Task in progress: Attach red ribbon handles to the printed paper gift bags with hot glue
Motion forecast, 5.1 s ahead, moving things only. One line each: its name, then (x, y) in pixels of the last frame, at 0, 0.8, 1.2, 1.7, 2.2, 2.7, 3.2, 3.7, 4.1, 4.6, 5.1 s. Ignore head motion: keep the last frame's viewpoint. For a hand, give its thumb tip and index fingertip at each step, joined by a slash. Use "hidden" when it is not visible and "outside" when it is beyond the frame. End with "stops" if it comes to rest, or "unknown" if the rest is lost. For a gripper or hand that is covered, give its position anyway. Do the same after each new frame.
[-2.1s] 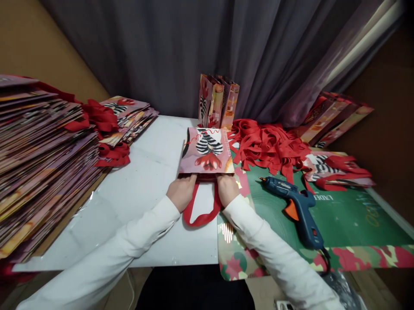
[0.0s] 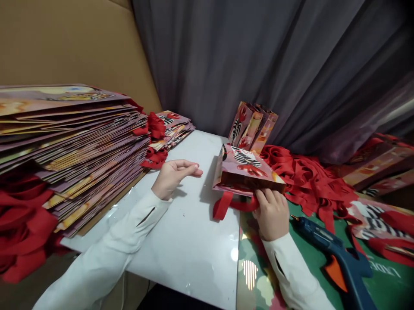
pink zebra and butterfly gift bag: (246, 170) (248, 170) (246, 169) (238, 175) (237, 174) (237, 171) (239, 173) (238, 176) (234, 175) stops
red ribbon handle: (230, 204) (233, 202) (230, 202) (226, 216) (225, 210) (224, 207) (228, 209) (225, 219) (225, 226) (226, 227) (231, 221)
left hand: (200, 166)/(197, 168) (198, 168)/(197, 175) (218, 193)/(227, 188) (225, 198)/(229, 196) (217, 195)/(223, 198) (213, 192)/(220, 193) (209, 189)/(219, 192) (222, 198)/(227, 201) (227, 204)/(230, 201) (229, 208)/(229, 203) (229, 208)/(231, 204)
right hand: (260, 198)/(254, 191) (261, 197)/(257, 190) (253, 196)/(247, 186) (237, 202)/(233, 196) (249, 203)/(241, 197) (253, 202)/(244, 194) (259, 201)/(249, 193) (243, 204)/(238, 202) (236, 206)/(232, 203) (236, 208)/(232, 203) (242, 208)/(236, 201)

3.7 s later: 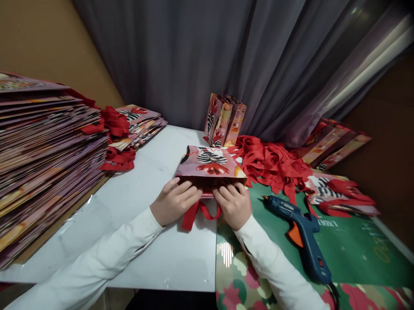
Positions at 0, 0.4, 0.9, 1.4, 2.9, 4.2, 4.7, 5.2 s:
pink zebra and butterfly gift bag: (210, 167) (206, 167) (203, 168) (204, 168) (200, 167) (192, 161) (193, 155) (194, 150)
red ribbon handle: (200, 210) (200, 217) (200, 218) (205, 211) (202, 163) (197, 166) (196, 157) (195, 149)
red ribbon handle: hidden hidden hidden hidden hidden (219, 215) (207, 217) (206, 219)
left hand: (195, 191)/(201, 193) (200, 196)/(204, 193) (202, 199)/(203, 195) (202, 199)/(204, 195) (194, 149)/(190, 145) (195, 194)/(199, 192) unknown

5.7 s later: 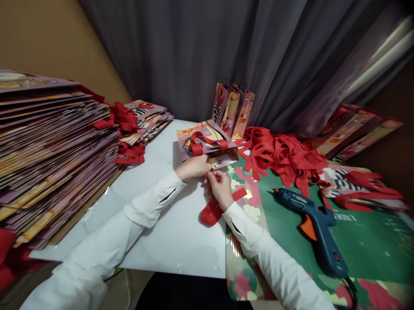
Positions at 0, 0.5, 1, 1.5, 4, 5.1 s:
red ribbon handle: (214, 210) (213, 210) (211, 215) (215, 213) (215, 193) (215, 196)
right hand: (208, 172)/(208, 177) (210, 169)/(210, 176) (209, 170)/(210, 180) (209, 169)/(212, 179) (211, 173)/(214, 177) (215, 169)/(217, 175)

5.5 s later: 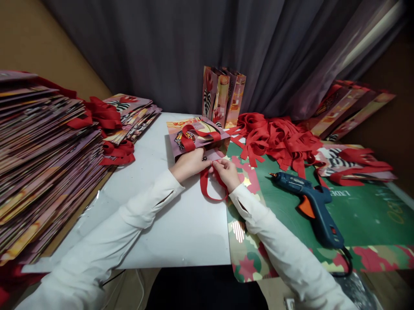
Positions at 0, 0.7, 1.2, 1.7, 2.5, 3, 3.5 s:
red ribbon handle: (197, 135) (198, 135) (197, 134) (199, 138) (202, 145) (204, 142) (206, 137)
red ribbon handle: (212, 189) (212, 191) (212, 189) (213, 189) (214, 191) (224, 197) (224, 197)
left hand: (211, 162)/(203, 160) (208, 163)/(203, 159) (209, 160)/(205, 157) (207, 164)/(202, 162) (199, 171)/(201, 170) (225, 175)/(233, 173) (228, 173)/(225, 156)
right hand: (211, 160)/(213, 166) (210, 160)/(213, 166) (211, 157)/(216, 161) (217, 156)/(222, 163) (220, 149)/(215, 145) (218, 151)/(214, 145) (217, 151)/(213, 142)

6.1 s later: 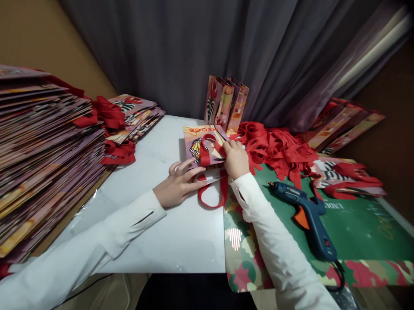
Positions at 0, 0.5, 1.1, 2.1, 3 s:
red ribbon handle: (212, 196) (213, 187) (220, 197) (213, 210) (216, 211)
left hand: (196, 186)/(208, 183) (194, 183)/(207, 180) (192, 182)/(208, 178) (191, 190)/(209, 182) (187, 192)/(208, 185)
right hand: (228, 150)/(222, 146) (199, 211)/(201, 201) (226, 204)/(219, 206) (214, 178)/(206, 179) (202, 171)/(199, 168)

